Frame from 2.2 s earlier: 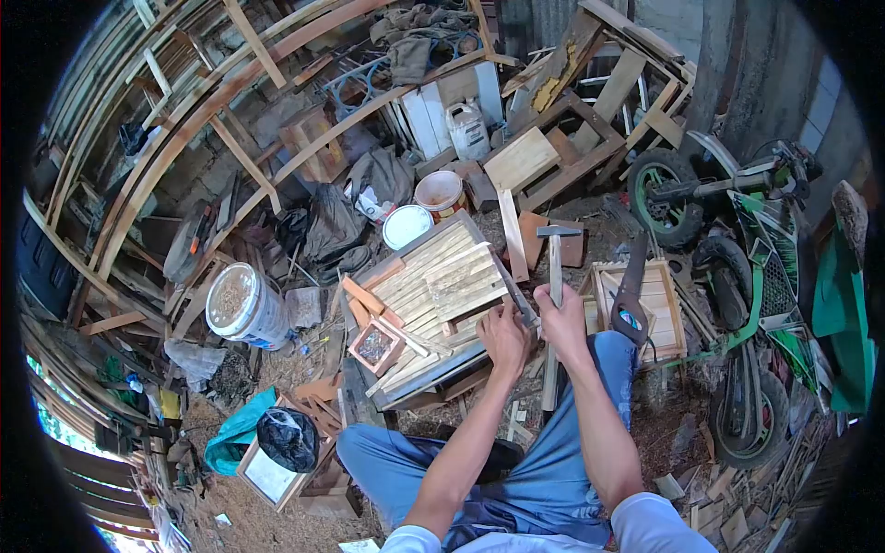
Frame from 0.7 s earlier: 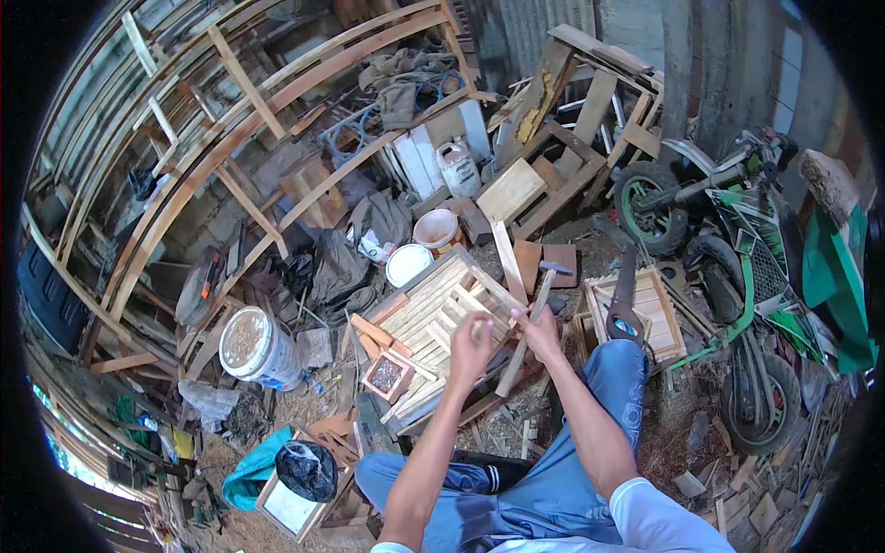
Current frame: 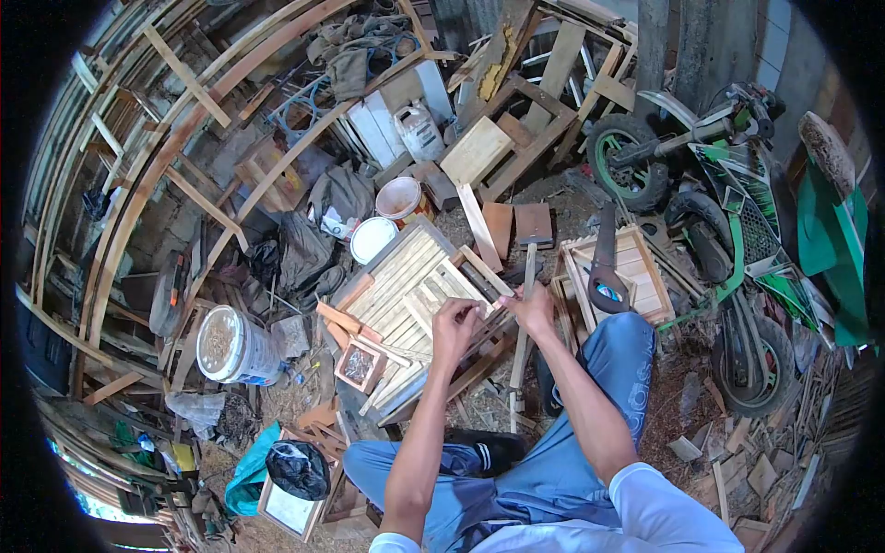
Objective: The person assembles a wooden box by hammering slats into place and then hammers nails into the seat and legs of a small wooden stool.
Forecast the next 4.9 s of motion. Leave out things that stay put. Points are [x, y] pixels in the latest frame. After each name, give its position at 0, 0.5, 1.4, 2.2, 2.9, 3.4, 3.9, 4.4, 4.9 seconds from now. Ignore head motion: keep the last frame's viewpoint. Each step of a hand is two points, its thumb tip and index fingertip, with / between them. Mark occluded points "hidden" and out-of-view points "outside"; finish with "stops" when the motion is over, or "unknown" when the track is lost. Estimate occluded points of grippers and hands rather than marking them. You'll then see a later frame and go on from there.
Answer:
wooden-handled hammer: [528, 288] [512, 279] [530, 282] [530, 287] [531, 284] [514, 329] stops
small slatted wooden stool: [455, 293] [446, 294] [454, 296] [457, 296] [456, 295] [444, 303] stops
right hand: [500, 300]/[520, 293] [484, 298]/[496, 292] [512, 297]/[523, 289] [515, 300]/[523, 290] [518, 291]/[529, 289] [508, 343]/[520, 341] [506, 349]/[518, 347] [509, 346]/[523, 344] [513, 348]/[525, 344]

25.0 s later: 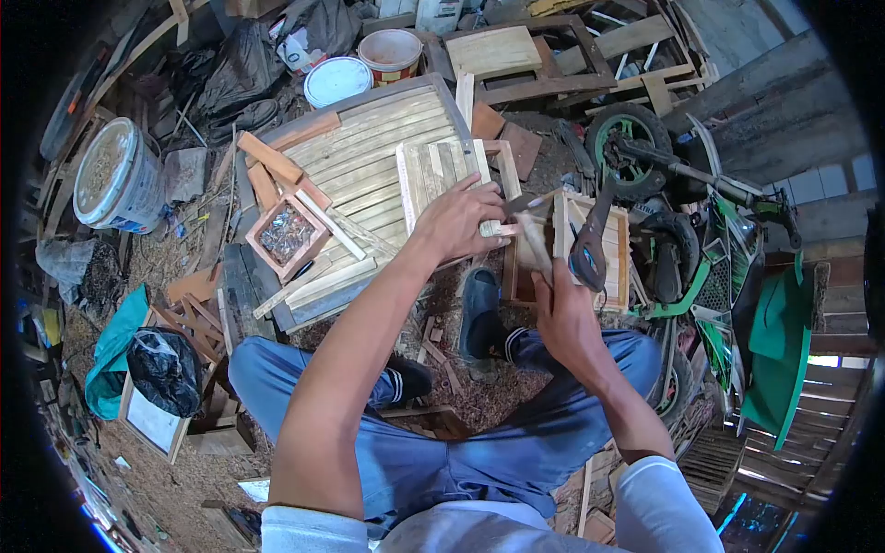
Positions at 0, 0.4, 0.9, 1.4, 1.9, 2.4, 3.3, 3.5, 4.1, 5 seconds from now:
wooden-handled hammer: [538, 247] [547, 251] [525, 258] [545, 257] [524, 257] [548, 258] [537, 256] [518, 264] [533, 257] [538, 254]

